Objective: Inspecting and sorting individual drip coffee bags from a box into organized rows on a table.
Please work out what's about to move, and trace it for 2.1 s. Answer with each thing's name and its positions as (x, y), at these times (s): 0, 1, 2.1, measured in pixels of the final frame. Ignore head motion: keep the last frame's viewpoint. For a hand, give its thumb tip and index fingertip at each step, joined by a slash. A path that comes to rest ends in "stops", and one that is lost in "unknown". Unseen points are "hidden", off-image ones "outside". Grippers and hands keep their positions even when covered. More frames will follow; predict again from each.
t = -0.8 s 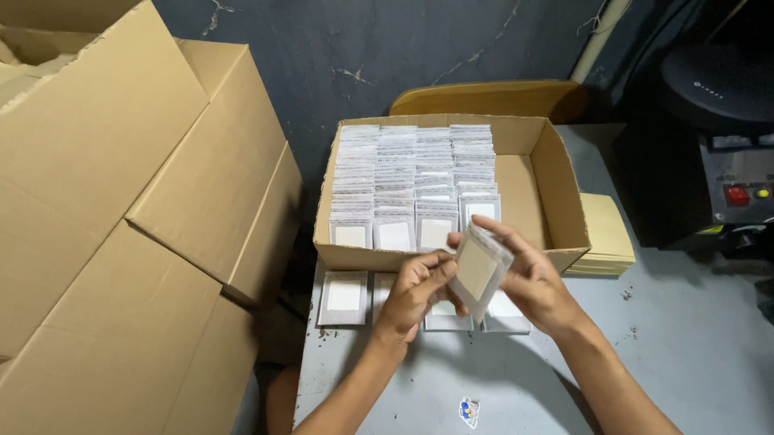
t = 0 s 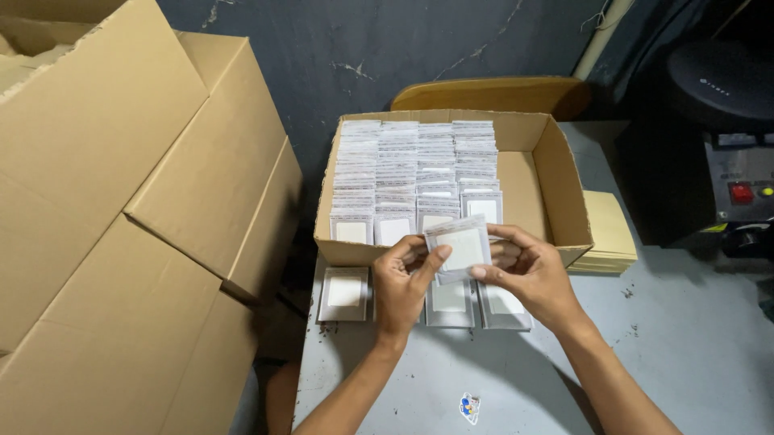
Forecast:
small stack of white drip coffee bags: (458, 248) (458, 252) (468, 267)
left hand: (450, 249)/(445, 250) (464, 264)/(444, 245) (463, 260)/(455, 253)
right hand: (472, 277)/(479, 227) (485, 253)/(498, 216) (494, 247)/(505, 211)

